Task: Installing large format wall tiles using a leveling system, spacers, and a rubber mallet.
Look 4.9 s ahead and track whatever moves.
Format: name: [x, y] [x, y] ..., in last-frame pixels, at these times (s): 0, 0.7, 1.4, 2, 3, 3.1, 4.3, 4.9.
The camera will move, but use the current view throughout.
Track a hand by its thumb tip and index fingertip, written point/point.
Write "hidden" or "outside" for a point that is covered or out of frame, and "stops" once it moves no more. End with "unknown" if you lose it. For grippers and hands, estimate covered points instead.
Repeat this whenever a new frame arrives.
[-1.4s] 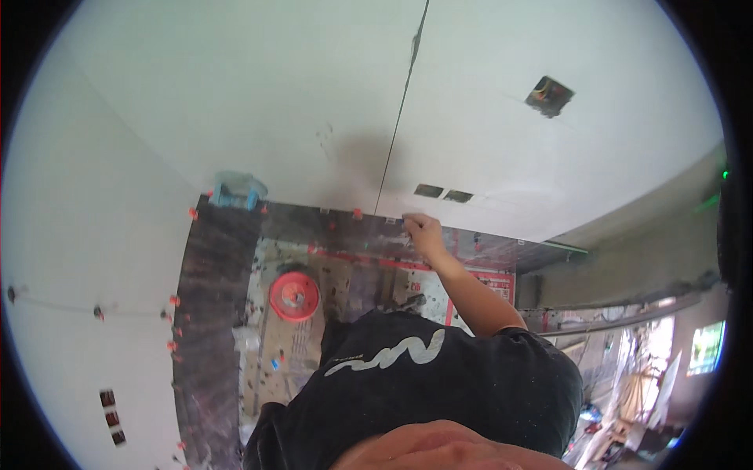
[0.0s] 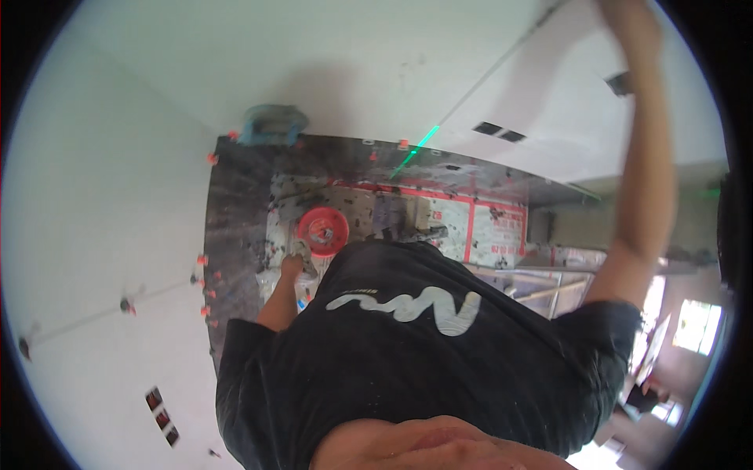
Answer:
white cloth rag: [300, 253] [287, 255] [406, 207] [415, 239] [345, 238] [352, 221] [404, 201] [418, 223]
left hand: [301, 258]/[300, 259] [296, 250]/[286, 251] [404, 220]/[397, 196] [425, 263]/[440, 264] [336, 243]/[334, 242] [351, 231]/[352, 228] [412, 204]/[405, 198] [423, 215]/[408, 211]

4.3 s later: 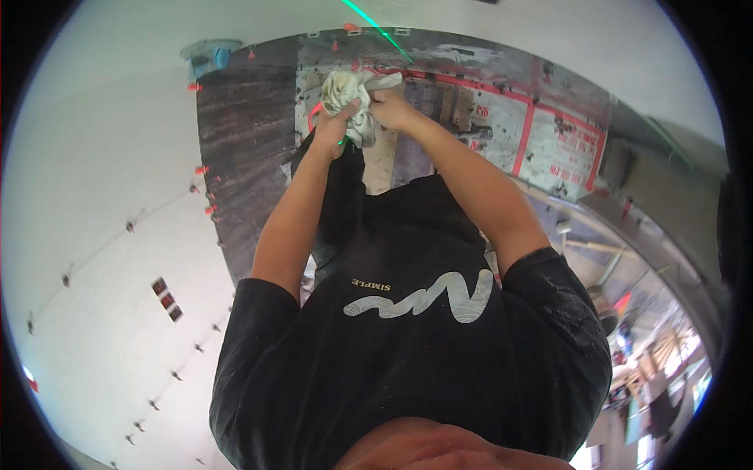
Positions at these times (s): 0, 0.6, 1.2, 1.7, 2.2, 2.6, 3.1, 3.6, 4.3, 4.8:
white cloth rag: [351, 100] [412, 120] [344, 118] [431, 117] [413, 118] [459, 172] [414, 170] [461, 171] [405, 113] [368, 133]
left hand: [354, 104]/[354, 95] [408, 111]/[397, 106] [443, 126]/[462, 111] [460, 160]/[463, 156] [445, 171]/[448, 167] [448, 199]/[446, 191] [451, 197]/[443, 193] [446, 193]/[442, 190] [454, 192]/[454, 186] [443, 167]/[446, 161]
right hand: [363, 100]/[360, 104] [427, 118]/[424, 122] [350, 123]/[354, 114] [425, 111]/[428, 107] [417, 118]/[425, 109] [460, 172]/[466, 169] [420, 172]/[425, 172] [459, 183]/[468, 179] [410, 123]/[415, 112] [372, 144]/[374, 146]

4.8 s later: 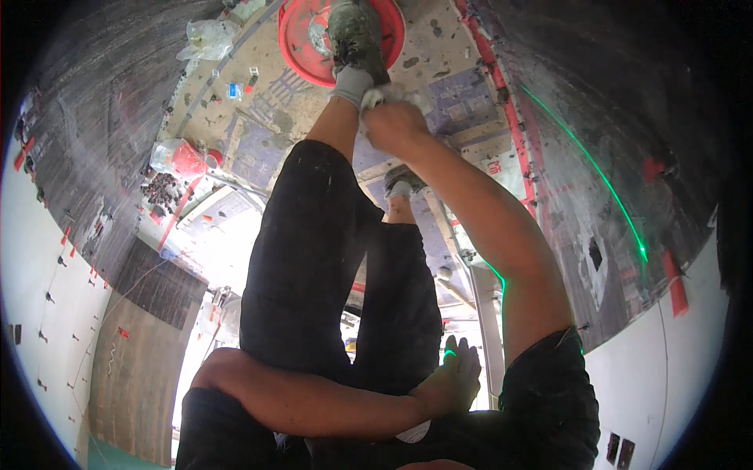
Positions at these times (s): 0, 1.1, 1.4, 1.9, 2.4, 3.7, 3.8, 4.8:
white cloth rag: [386, 100] [502, 149] [498, 211] [522, 325] hidden [502, 104] [304, 111] hidden
left hand: [465, 384]/[469, 363] [476, 363]/[475, 351] [485, 262]/[511, 209] [558, 347]/[559, 290] unknown
right hand: [377, 125]/[375, 125] [505, 148]/[514, 153] [516, 218]/[501, 203] [524, 290]/[525, 279] [467, 299]/[466, 296] [486, 282]/[486, 280] [505, 290]/[503, 284] [492, 285]/[492, 277]

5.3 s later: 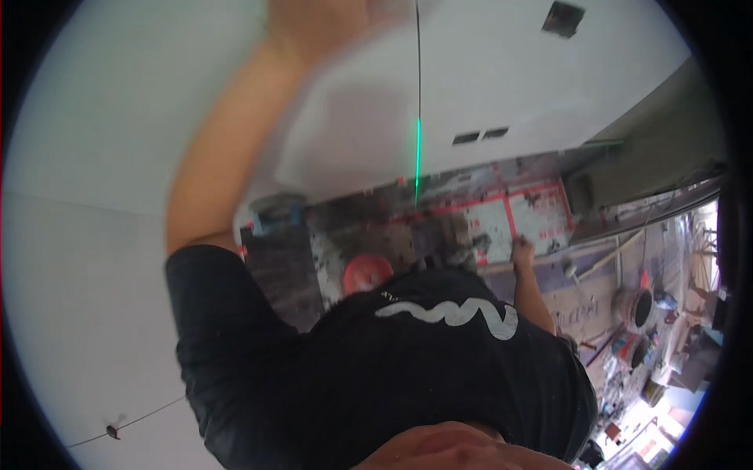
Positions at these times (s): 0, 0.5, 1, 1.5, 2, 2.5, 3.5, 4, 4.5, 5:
white cloth rag: [386, 12] [355, 214] [440, 140] [391, 199] [353, 328] [345, 338] [345, 331] [414, 219] [393, 216] [378, 284]
left hand: outside [343, 201]/[334, 197] [444, 162]/[455, 155] [405, 205]/[411, 197] [349, 309]/[339, 299] [340, 334]/[335, 325] [340, 321]/[328, 314] [402, 204]/[390, 204] [395, 225]/[385, 215] [360, 279]/[353, 282]
right hand: [517, 242]/[514, 245] [526, 336]/[532, 336] [526, 289]/[526, 286] [511, 311]/[509, 312] [495, 174]/[493, 176] [507, 165]/[504, 169] [529, 292]/[530, 291] [524, 330]/[526, 333] [545, 317]/[549, 320] [537, 259]/[537, 264]

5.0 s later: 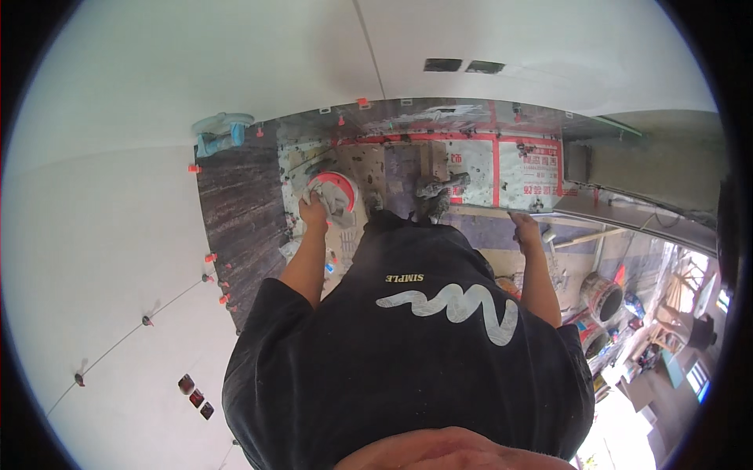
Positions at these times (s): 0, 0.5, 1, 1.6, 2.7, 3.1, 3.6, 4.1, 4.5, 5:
white cloth rag: [331, 201] [334, 185] [350, 177] hidden [399, 154] [412, 123] [414, 116] [381, 169] hidden hidden
left hand: [311, 194]/[305, 196] [325, 178]/[321, 168] [398, 187]/[400, 174] [458, 186]/[453, 179] [385, 146]/[380, 144] [388, 102]/[390, 105] [387, 92]/[389, 98] [376, 145]/[373, 146] [364, 299]/[362, 300] [381, 218]/[377, 220]
right hand: [510, 215]/[510, 220] [449, 202]/[451, 192] [403, 177]/[399, 172] [456, 179]/[451, 168] [527, 251]/[532, 247] [517, 247]/[519, 243] [513, 256]/[513, 254] [519, 262]/[526, 258] [521, 283]/[526, 276] [541, 254]/[547, 249]

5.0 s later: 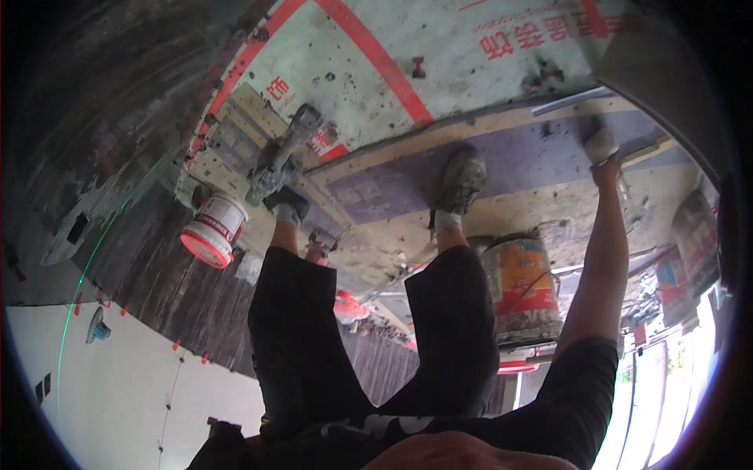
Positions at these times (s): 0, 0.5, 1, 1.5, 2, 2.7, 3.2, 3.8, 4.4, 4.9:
white cloth rag: hidden hidden [50, 358] hidden hidden hidden hidden [84, 272] stops
rubber mallet with wooden handle: [604, 153] [486, 268] outside hidden hidden hidden hidden hidden [108, 457] hidden
left hand: [287, 213]/[286, 215] [273, 297]/[271, 295] [32, 353]/[33, 342] unknown
right hand: [582, 174]/[592, 162] [485, 255]/[497, 247] [367, 375]/[399, 377] unknown

